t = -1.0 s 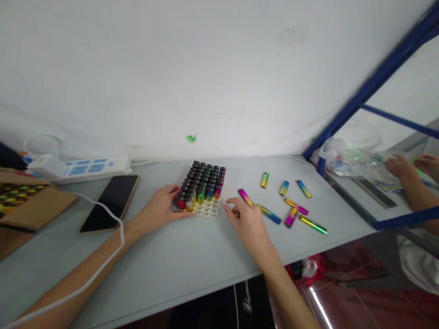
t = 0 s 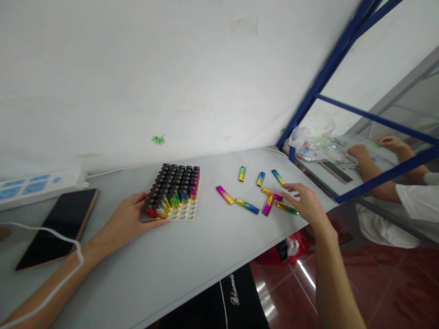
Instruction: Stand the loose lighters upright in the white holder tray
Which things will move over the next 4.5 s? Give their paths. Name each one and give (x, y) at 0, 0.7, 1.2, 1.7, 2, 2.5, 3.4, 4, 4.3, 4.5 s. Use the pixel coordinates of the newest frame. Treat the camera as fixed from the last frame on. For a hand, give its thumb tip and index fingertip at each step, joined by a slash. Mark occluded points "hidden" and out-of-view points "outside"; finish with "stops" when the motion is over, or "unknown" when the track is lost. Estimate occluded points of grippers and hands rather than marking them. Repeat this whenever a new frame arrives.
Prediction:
blue and gold lighter: (248, 207) (248, 207) (248, 207) (240, 215) (236, 220) stops
green and gold lighter: (242, 173) (242, 173) (242, 173) (234, 174) (222, 177) (218, 169) (194, 198) (181, 209) (174, 209) (173, 208)
blue and gold lighter: (261, 178) (261, 178) (260, 178) hidden hidden hidden (231, 178) stops
blue and gold lighter: (279, 177) (279, 177) (275, 174) (242, 171) hidden hidden (230, 173) stops
pink and gold lighter: (272, 194) (272, 194) (266, 190) (233, 191) (231, 189) (226, 186) stops
pink and gold lighter: (268, 206) (268, 206) (267, 204) (241, 208) (232, 208) stops
right hand: (279, 190)/(278, 188) (284, 184)/(285, 183) (262, 181)/(265, 172) (231, 177)/(234, 170) (223, 178)/(222, 176) (216, 173)/(218, 171) (182, 193)/(190, 206) (177, 203)/(184, 210) (174, 208)/(179, 211) (171, 211)/(182, 213)

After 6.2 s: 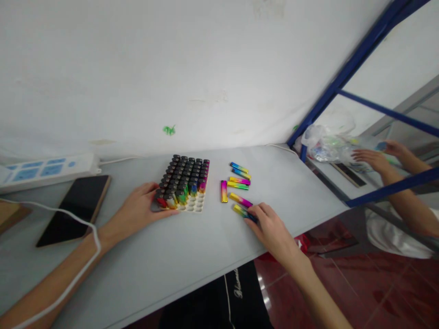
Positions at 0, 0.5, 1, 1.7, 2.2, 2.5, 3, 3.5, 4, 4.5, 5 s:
pink and gold lighter: (224, 191) (224, 191) (224, 191) (224, 191) (224, 191) (224, 191) (224, 191) (216, 185) (222, 175) (219, 185) (212, 187)
blue and gold lighter: (246, 214) (237, 196) (218, 190) (213, 195) (194, 195) stops
right hand: (247, 220)/(245, 215) (236, 195)/(235, 193) (207, 185)/(212, 198) (204, 191)/(204, 195) (195, 194)/(197, 198) (192, 196)/(197, 198) (233, 190)/(231, 193) (216, 186)/(216, 183) (216, 169)/(218, 172) (206, 181)/(217, 194) (211, 177)/(218, 191)

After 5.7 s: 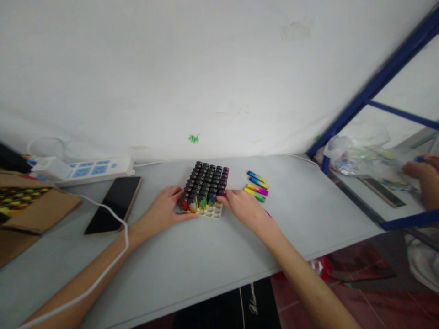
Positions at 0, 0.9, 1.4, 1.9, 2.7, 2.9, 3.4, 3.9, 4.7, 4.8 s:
green and gold lighter: (254, 195) (254, 195) (254, 195) (254, 195) (248, 193) (236, 194) (239, 198) (235, 197) (204, 209) (203, 208)
right hand: (216, 201)/(224, 202) (249, 181)/(251, 178) (250, 182)/(251, 182) (256, 192)/(257, 191) (248, 176)/(244, 179) (233, 181)/(229, 185) (226, 192)/(238, 209) (224, 192)/(228, 202) (202, 212)/(204, 214) (200, 212)/(203, 215)

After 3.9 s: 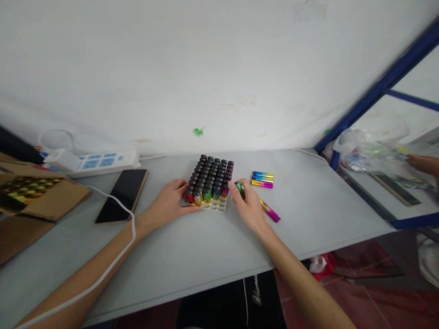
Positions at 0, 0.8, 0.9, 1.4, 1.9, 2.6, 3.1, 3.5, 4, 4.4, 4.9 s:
blue and gold lighter: (263, 174) (263, 174) (263, 174) (263, 174) (263, 174) (255, 164) (243, 182) (244, 178) (222, 199) (216, 197) (214, 198)
green and gold lighter: (241, 190) (209, 200) (208, 200) (206, 196) (205, 200) stops
right hand: (230, 184)/(233, 195) (207, 203)/(209, 206) (205, 204)/(208, 207) (201, 202)/(209, 205) (264, 180)/(263, 179) (250, 160)/(250, 161) (231, 176)/(241, 190) (234, 175)/(233, 178) (225, 196)/(225, 195) (216, 200)/(218, 202) (257, 186)/(256, 189)

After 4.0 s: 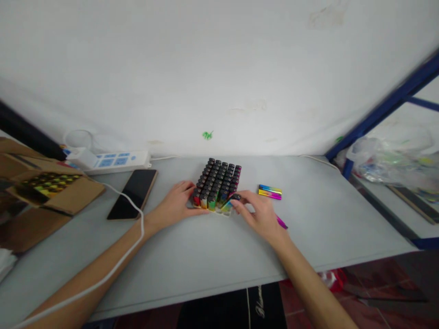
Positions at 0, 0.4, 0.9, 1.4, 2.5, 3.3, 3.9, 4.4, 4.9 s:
blue and gold lighter: (270, 189) (270, 189) (270, 189) (269, 187) (275, 190) (279, 187) stops
pink and gold lighter: (270, 194) (270, 194) (270, 194) (270, 194) (270, 194) (258, 184) (256, 193) (248, 197) (234, 201)
right hand: (232, 200)/(231, 199) (222, 204)/(224, 206) (264, 191)/(263, 195) (262, 187)/(262, 185) (266, 194)/(268, 189) (257, 172)/(252, 182) (243, 186)/(250, 202) (243, 188)/(246, 196) (233, 199)/(237, 205)

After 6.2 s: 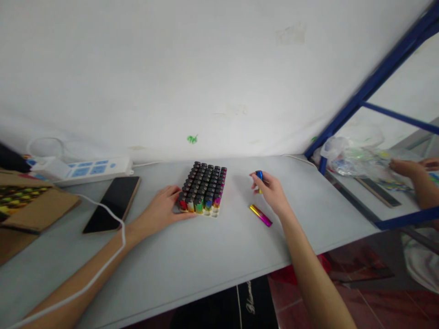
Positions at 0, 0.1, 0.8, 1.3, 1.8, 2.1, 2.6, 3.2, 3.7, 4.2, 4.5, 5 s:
blue and gold lighter: (260, 181) (256, 185) (240, 196) (219, 212) (210, 208) stops
pink and gold lighter: (261, 216) (261, 216) (261, 216) (261, 216) (261, 216) (261, 216) (260, 214) (246, 202) (240, 206) (240, 195) (238, 198) (235, 201)
right hand: (251, 176)/(250, 179) (249, 178)/(247, 184) (230, 191)/(236, 204) (218, 209)/(219, 210) (209, 211)/(211, 215) (205, 212)/(211, 217) (256, 211)/(256, 205) (239, 200)/(238, 198) (233, 193)/(233, 215) (228, 186)/(240, 205) (228, 195)/(241, 207) (234, 190)/(232, 202)

